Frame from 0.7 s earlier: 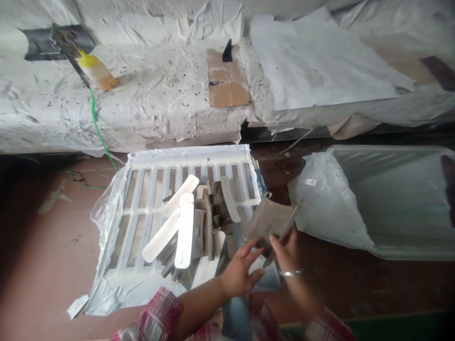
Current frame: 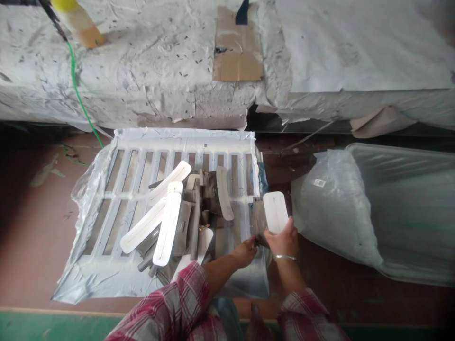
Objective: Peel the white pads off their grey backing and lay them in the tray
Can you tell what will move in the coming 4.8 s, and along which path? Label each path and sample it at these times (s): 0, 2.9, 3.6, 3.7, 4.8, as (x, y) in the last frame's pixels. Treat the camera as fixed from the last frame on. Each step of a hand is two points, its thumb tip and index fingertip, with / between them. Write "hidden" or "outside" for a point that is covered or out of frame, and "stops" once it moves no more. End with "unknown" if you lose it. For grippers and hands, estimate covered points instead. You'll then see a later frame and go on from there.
white pad on grey backing: (275, 216) (257, 230) stops
white pad on grey backing: (223, 193) (244, 170) (257, 166) stops
left hand: (256, 249)/(255, 236) (246, 188)/(244, 179) (256, 173)/(258, 174) (255, 170)/(256, 175) (249, 174)/(248, 177)
right hand: (268, 228)/(292, 218) (244, 199)/(252, 187) (252, 180)/(267, 174) (250, 180)/(266, 172) (248, 183)/(264, 175)

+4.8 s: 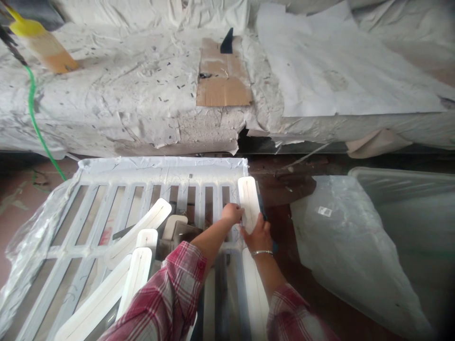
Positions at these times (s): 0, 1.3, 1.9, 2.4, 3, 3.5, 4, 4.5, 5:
white pad on grey backing: (249, 203) (246, 212) stops
white pad on grey backing: hidden hidden hidden hidden (230, 336) outside (250, 340) (240, 302) (234, 301)
left hand: (242, 211)/(241, 215) (246, 214)/(249, 189) (209, 200)/(208, 191) unknown
right hand: (242, 225)/(261, 214) (248, 231)/(253, 216) (254, 238)/(260, 224) unknown

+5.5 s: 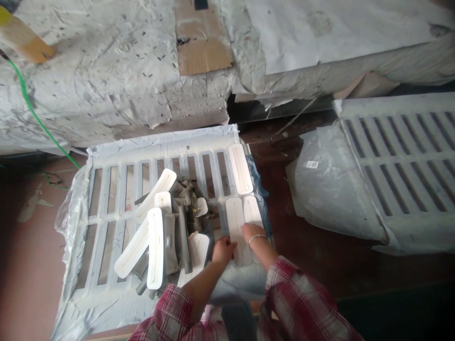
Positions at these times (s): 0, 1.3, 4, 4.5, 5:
left hand: (234, 243)/(231, 247) (233, 244)/(230, 248) (212, 197)/(217, 197) (224, 182)/(222, 184) (223, 177)/(221, 181)
right hand: (243, 228)/(245, 232) (234, 201)/(236, 199) (238, 147)/(239, 157) (311, 135)/(306, 130) (241, 173)/(237, 170)

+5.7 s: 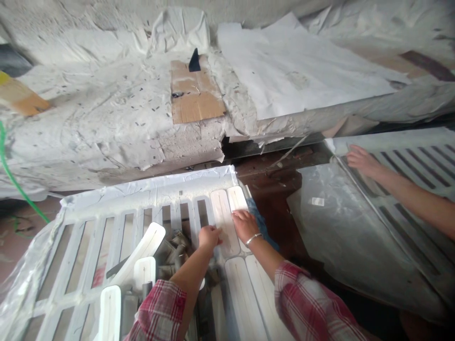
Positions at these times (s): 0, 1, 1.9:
left hand: (220, 229)/(218, 234) (219, 221)/(217, 219) (218, 223)/(224, 198)
right hand: (234, 221)/(229, 216) (228, 217)/(220, 207) (234, 248)/(230, 230)

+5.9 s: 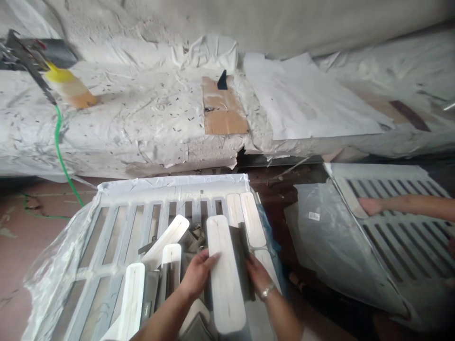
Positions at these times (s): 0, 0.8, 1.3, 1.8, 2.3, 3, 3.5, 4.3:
white pad on grey backing: (225, 274) (268, 224) (241, 220) (227, 228) (223, 225) stops
left hand: (217, 256)/(222, 252) (227, 251)/(228, 253) (234, 239)/(233, 239) (229, 236)/(225, 236) (219, 227)/(217, 228) (220, 226)/(218, 229) (220, 227)/(216, 227) (213, 294)/(214, 282)
right hand: (243, 258)/(243, 252) (261, 228)/(258, 223) (240, 221)/(242, 226) (226, 220)/(229, 223) (227, 223)/(230, 226) (230, 227)/(232, 229) (225, 238)/(224, 219) (210, 307)/(213, 299)

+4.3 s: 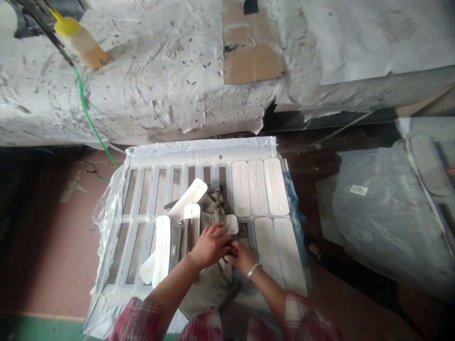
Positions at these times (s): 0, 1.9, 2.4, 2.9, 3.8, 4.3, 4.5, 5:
white pad on grey backing: (212, 284) hidden hidden (280, 271) (252, 253) (248, 258) stops

